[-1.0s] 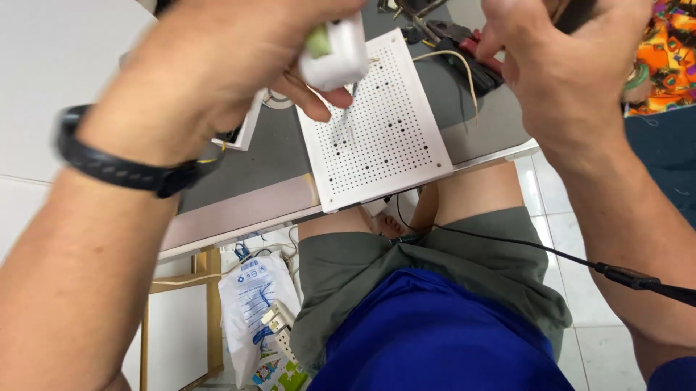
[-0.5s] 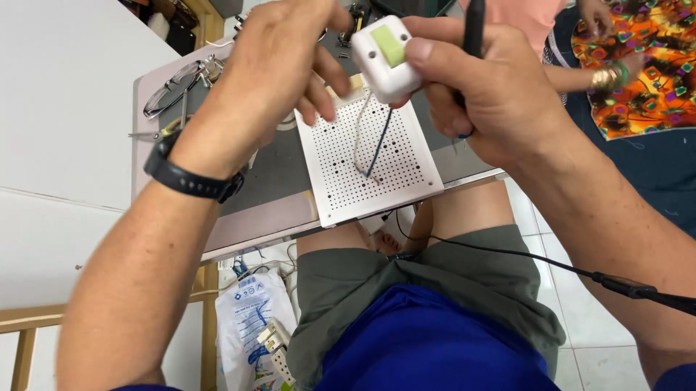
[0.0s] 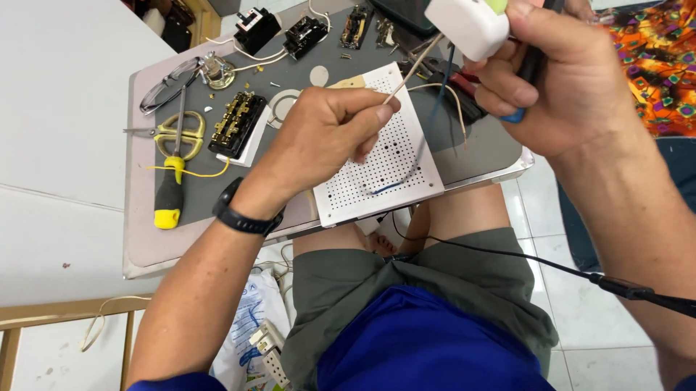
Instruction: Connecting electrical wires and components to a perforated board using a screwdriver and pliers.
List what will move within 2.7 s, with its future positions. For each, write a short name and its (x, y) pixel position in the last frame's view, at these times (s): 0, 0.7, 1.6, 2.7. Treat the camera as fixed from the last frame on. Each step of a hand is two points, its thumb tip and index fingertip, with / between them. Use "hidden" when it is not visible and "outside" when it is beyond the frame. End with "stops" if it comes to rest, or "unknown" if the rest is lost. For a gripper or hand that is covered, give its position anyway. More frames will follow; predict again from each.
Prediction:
white switch box with green button and attached wires: (470, 22) (540, 87) (492, 133) (464, 115)
black screwdriver with blue end cap: (535, 54) (572, 136) (538, 122) (377, 129)
left hand: (388, 111)/(399, 128) (379, 134)/(361, 158) (387, 139)/(388, 147) (302, 124)/(301, 115)
right hand: (513, 20)/(504, 35) (574, 88)/(573, 95) (495, 130)/(501, 117) (344, 137)/(350, 145)

